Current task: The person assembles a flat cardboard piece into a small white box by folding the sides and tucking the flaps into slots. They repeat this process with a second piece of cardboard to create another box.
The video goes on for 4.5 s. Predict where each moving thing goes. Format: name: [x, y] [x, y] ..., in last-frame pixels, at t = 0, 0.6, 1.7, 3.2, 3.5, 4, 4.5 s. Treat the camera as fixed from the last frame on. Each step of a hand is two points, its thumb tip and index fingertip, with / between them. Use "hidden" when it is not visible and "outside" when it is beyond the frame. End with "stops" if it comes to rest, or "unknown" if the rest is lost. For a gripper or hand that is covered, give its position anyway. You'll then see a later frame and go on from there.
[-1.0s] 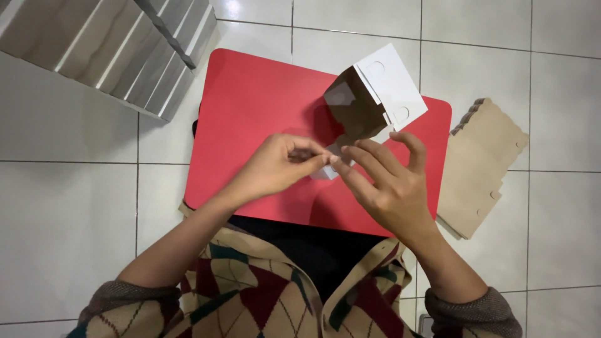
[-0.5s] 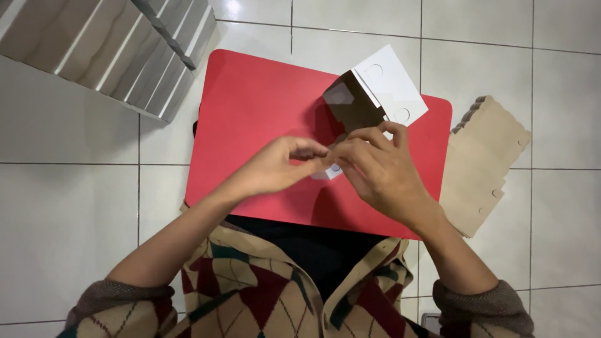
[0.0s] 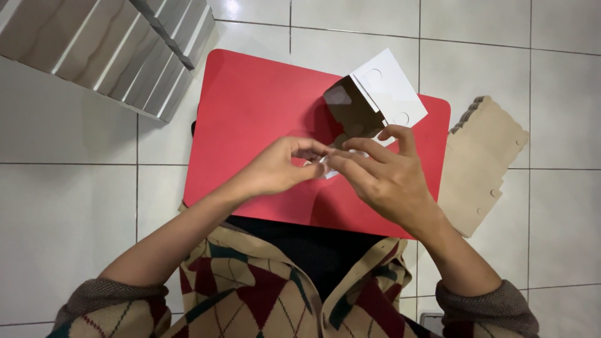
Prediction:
white cardboard box: [372, 107] [376, 109] [358, 142] [332, 147] [334, 139] [336, 134] [335, 134]
left hand: [327, 170]/[336, 152] [329, 172]/[335, 153] [323, 127]/[327, 88] [292, 184]/[311, 131] [296, 171]/[313, 122] [307, 168]/[317, 117] [306, 182]/[315, 123]
right hand: [337, 155]/[334, 159] [338, 151]/[335, 142] [414, 144]/[421, 130] [364, 190]/[372, 157] [367, 180]/[373, 151] [360, 173]/[392, 141] [357, 182]/[386, 140]

